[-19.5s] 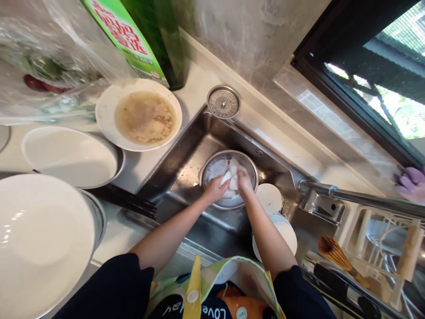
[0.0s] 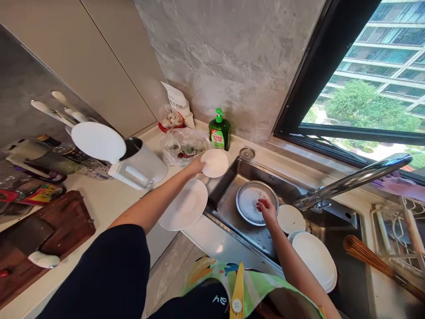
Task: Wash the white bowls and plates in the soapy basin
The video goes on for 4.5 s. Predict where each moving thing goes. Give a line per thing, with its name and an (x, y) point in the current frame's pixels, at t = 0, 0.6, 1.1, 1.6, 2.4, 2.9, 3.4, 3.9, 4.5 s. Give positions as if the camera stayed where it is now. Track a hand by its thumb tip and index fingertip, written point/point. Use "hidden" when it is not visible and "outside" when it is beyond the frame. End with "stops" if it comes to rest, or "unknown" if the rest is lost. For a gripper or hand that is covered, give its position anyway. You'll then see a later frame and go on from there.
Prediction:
white ceramic bowl: (214, 163) (198, 175) (195, 173) stops
white ceramic bowl: (313, 261) (313, 261) (313, 261) (301, 252) (297, 238) (300, 234) (262, 219) (249, 199) (251, 206)
left hand: (208, 165)/(210, 158) (191, 167)/(195, 163) (231, 182)/(235, 179) (294, 240)/(295, 239) (289, 240)/(291, 226) (293, 241)/(290, 218) (262, 214)/(262, 208) (251, 193)/(248, 186) (254, 194)/(251, 191)
right hand: (258, 201)/(258, 201) (259, 210)/(260, 208) (266, 219)/(265, 215) (325, 257)/(328, 253) (333, 259)/(328, 254) (340, 282)/(338, 272) unknown

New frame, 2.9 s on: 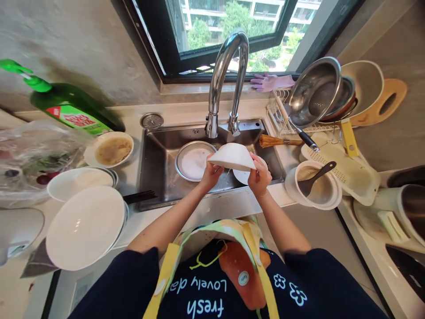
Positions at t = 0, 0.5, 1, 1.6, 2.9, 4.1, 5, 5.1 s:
white ceramic bowl: (232, 159) (207, 168) (187, 157) (192, 159) (192, 159) (193, 160) (193, 157) (193, 157)
white dishcloth: hidden hidden hidden (200, 158) (200, 166) (197, 168) (194, 158) (196, 167)
left hand: (225, 166)/(217, 152) (197, 166)/(198, 162) (183, 157)/(178, 154) (190, 157)/(188, 157) stops

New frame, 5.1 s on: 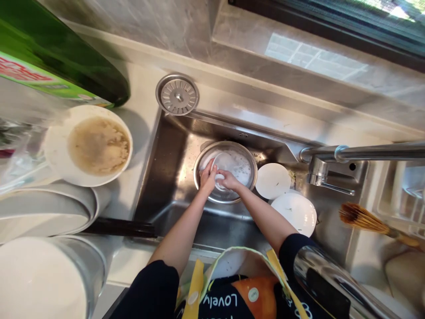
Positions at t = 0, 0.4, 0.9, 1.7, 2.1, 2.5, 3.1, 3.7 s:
white dishcloth: (221, 179) (222, 174) (230, 170) (226, 176) (232, 177) (228, 177) (230, 170) (223, 181)
right hand: (215, 179)/(214, 176) (216, 171)/(215, 170) (230, 177)/(226, 171) (220, 177)/(217, 170) (233, 179)/(227, 179) (229, 186)/(223, 173) (227, 178)/(224, 179) (224, 175)/(214, 175)

